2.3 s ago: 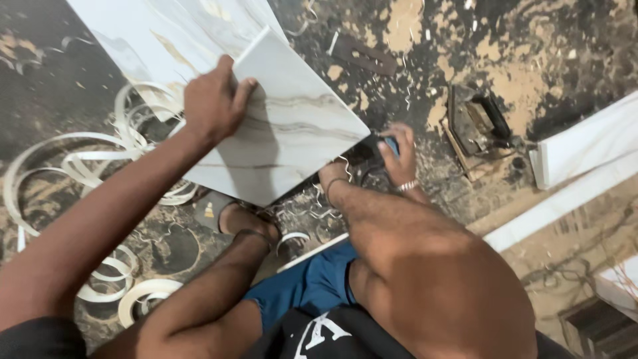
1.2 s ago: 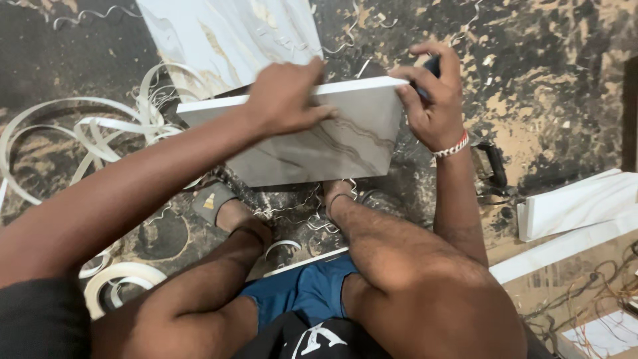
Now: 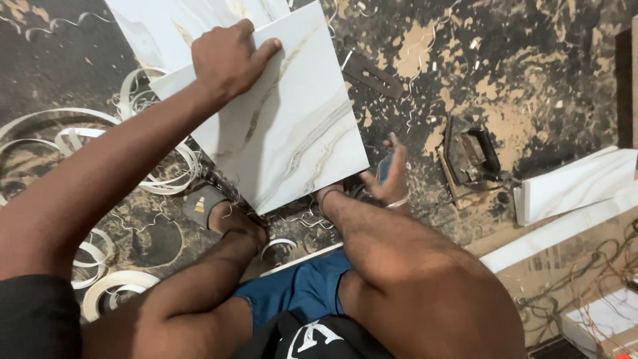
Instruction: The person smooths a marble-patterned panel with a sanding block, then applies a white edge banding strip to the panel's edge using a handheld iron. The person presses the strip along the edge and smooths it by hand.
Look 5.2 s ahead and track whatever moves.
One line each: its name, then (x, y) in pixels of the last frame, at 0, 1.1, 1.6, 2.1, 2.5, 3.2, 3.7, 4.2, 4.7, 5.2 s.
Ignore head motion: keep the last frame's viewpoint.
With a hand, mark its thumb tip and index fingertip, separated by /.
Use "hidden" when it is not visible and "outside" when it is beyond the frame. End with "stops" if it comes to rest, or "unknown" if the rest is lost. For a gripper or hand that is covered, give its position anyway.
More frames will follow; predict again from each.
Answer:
small marble-patterned panel: (274, 115) (280, 122) (286, 122) (304, 117) (293, 122) (289, 125) (286, 133) (286, 142) (306, 145) (328, 135)
blue sandpaper: (385, 168) hidden hidden hidden hidden hidden (382, 189) (393, 179) (394, 67) hidden
left hand: (281, 44)/(247, 47) (282, 60)/(248, 64) (292, 62)/(258, 65) (309, 55)/(275, 54) (297, 67)/(265, 67) (290, 69)/(258, 74) (273, 75)/(244, 81) (275, 84)/(244, 90) (324, 91)/(291, 86) (263, 87)/(258, 81)
right hand: (356, 167)/(390, 130) (350, 134)/(361, 88) (350, 164)/(369, 111) unknown

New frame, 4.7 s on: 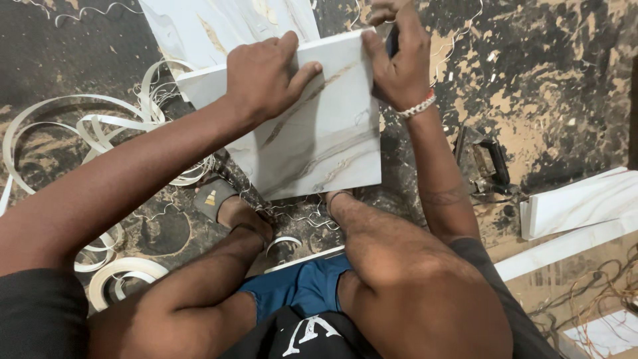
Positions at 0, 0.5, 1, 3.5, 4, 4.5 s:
small marble-patterned panel: (299, 120) (324, 114) (289, 111) (273, 155) stops
left hand: (321, 65)/(287, 59) (260, 59)/(257, 55) (310, 49)/(275, 51) (309, 131)/(271, 106) stops
right hand: (375, 37)/(379, 18) (431, 54)/(418, 55) (393, 140)/(393, 136) (341, 158)/(357, 119) (339, 168)/(358, 131) (315, 105)/(342, 56)

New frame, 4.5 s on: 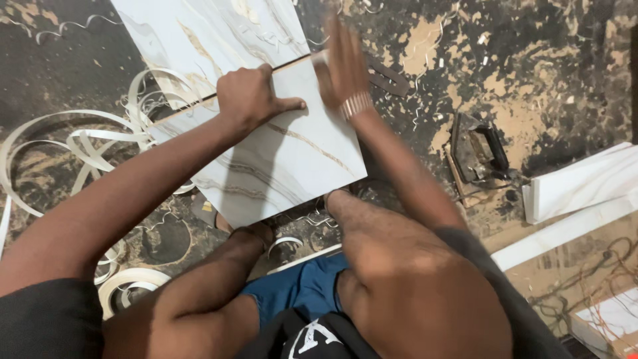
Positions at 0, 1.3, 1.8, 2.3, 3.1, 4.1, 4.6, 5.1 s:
small marble-patterned panel: (271, 145) (264, 151) (262, 154) (256, 148) (268, 150) (271, 149) (265, 153) (266, 153)
blue sandpaper: hidden (373, 148) hidden hidden hidden hidden hidden (360, 167)
left hand: (303, 111)/(260, 87) (298, 124)/(262, 103) (283, 159)/(283, 134) (289, 167)/(283, 112) (274, 87)/(255, 96) (270, 85)/(254, 98) (268, 85)/(252, 97) (270, 90)/(255, 101)
right hand: (312, 78)/(338, 22) (355, 141)/(358, 140) (388, 127)/(373, 131) (358, 135)/(341, 113) (349, 176)/(368, 139) (318, 105)/(350, 56) (335, 167)/(359, 121) (346, 35)/(344, 15)

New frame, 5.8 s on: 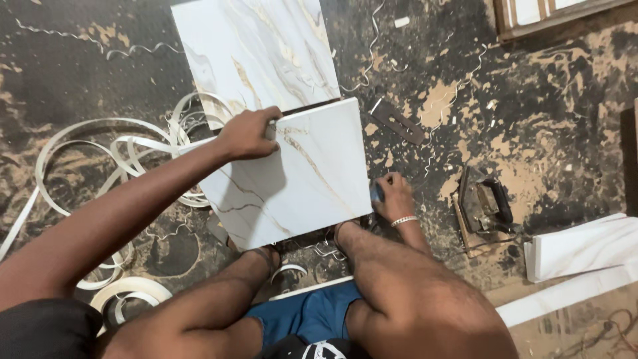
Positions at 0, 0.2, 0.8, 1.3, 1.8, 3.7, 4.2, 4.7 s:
small marble-patterned panel: (287, 175) (290, 175) (293, 184) (284, 125) (305, 156) (304, 157) (303, 160) (317, 161)
blue sandpaper: (376, 191) (405, 159) (308, 128) (392, 137) hidden hidden hidden hidden
left hand: (274, 145)/(278, 118) (275, 141)/(276, 120) (230, 161)/(219, 153) (252, 48)/(229, 64) (341, 91)/(305, 97) (339, 127)/(300, 100) (336, 129)/(297, 102) (340, 131)/(311, 99)
right hand: (376, 202)/(376, 180) (407, 161)/(412, 150) (286, 125)/(326, 125) (399, 90)/(390, 112) (382, 195)/(395, 172) (366, 164)/(389, 127) (376, 178)/(390, 137) unknown

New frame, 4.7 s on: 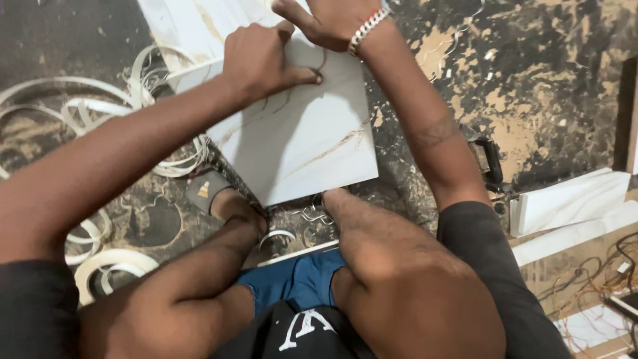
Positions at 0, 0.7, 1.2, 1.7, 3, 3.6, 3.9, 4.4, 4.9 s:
small marble-patterned panel: (289, 120) (294, 79) (274, 134) (271, 142) (331, 61) (497, 51) (530, 39) (527, 34) (527, 34)
marble-patterned panel with raw edges: (194, 25) (194, 25) (194, 25) (194, 25) (194, 25) (194, 25) (194, 25) (194, 25) outside
left hand: (313, 84)/(278, 48) (250, 15)/(235, 47) (311, 82)/(271, 85) (314, 104)/(271, 88) outside/(302, 4) (386, 116)/(437, 79) (427, 110)/(459, 86) (292, 118)/(309, 83) (239, 75)/(202, 35)

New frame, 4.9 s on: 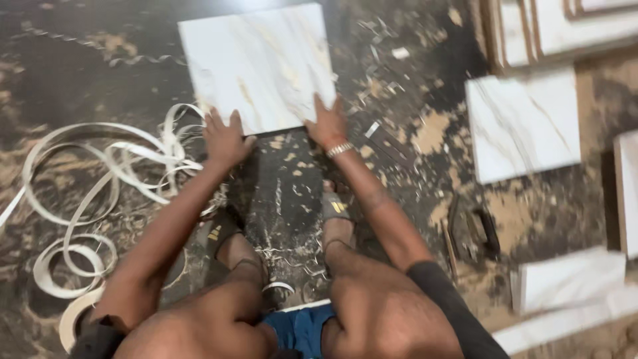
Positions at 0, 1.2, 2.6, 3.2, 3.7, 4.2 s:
marble-patterned panel with raw edges: (259, 68) (251, 67) (246, 151) (253, 142) (243, 143) (241, 148)
long white edge banding strip: (120, 160) (120, 160) (120, 160) (115, 169) (151, 129) (198, 125)
left hand: (261, 136)/(234, 102) (219, 128)/(188, 102) (191, 166)/(186, 157) (56, 191)/(55, 177) (32, 184)/outside (205, 198)/(236, 157)
right hand: (293, 114)/(310, 72) (318, 96)/(339, 72) (281, 146)/(300, 134) (278, 143)/(298, 129) (271, 134)/(286, 127) (225, 190)/(210, 130)

